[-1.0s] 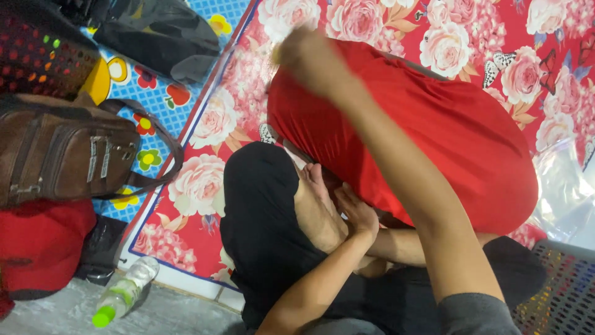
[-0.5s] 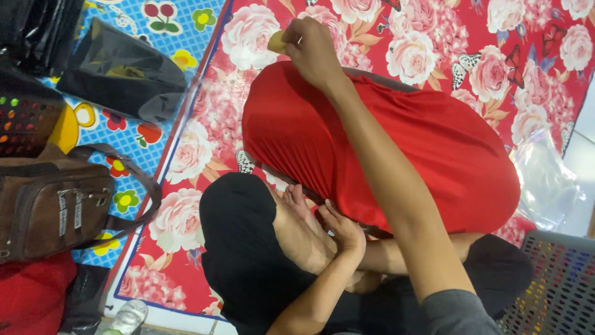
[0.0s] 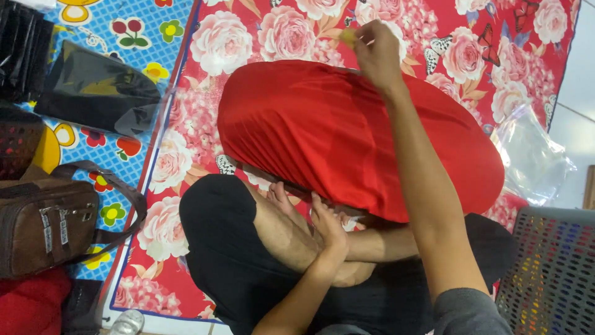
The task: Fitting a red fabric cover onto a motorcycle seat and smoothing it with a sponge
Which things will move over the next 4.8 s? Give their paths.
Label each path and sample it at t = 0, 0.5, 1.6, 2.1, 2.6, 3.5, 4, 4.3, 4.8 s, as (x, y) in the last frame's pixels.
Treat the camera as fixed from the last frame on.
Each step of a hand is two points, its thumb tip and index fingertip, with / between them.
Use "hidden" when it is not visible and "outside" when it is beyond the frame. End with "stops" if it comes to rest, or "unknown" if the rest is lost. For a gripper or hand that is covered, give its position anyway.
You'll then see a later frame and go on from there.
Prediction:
yellow sponge: (349, 37) (421, 51) (438, 87) (386, 91) (300, 32) (364, 55) (398, 65) (457, 65) (480, 93)
red fabric seat cover: (358, 140) (379, 131) (370, 117) (369, 122) (362, 123) (357, 131) (359, 129) (362, 128) (356, 135)
left hand: (311, 195)/(326, 205) (326, 112)/(328, 102) (381, 26)/(365, 39) (317, 29)/(310, 44) (312, 38)/(314, 44) (302, 45)/(303, 43) (304, 43)/(302, 40) (310, 40)/(301, 34) (297, 46)/(295, 45)
right hand: (346, 36)/(358, 37) (425, 56)/(429, 43) (445, 92)/(452, 80) (391, 98)/(394, 85) (304, 43)/(304, 32) (375, 64)/(373, 58) (405, 77)/(406, 69) (452, 66)/(459, 72) (478, 105)/(481, 98)

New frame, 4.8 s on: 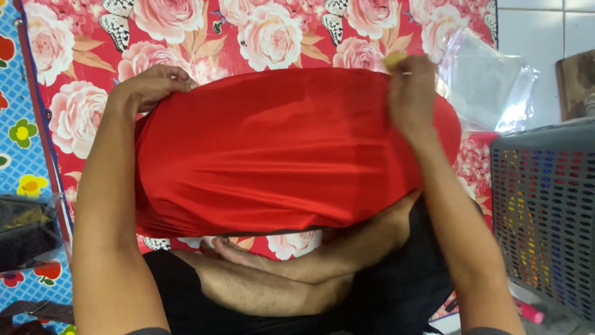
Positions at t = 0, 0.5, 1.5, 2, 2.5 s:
yellow sponge: (395, 61) (418, 97) (274, 175) (471, 170) (440, 200)
red fabric seat cover: (293, 151) (279, 151) (286, 133) (331, 144) (496, 204)
left hand: (187, 90)/(184, 90) (142, 97)/(132, 108) (91, 129)/(92, 166) (150, 187)/(153, 198) (461, 174)/(461, 157)
right hand: (398, 74)/(398, 66) (417, 106)/(420, 103) (284, 189)/(283, 182) (461, 183)/(469, 182) (438, 199)/(438, 196)

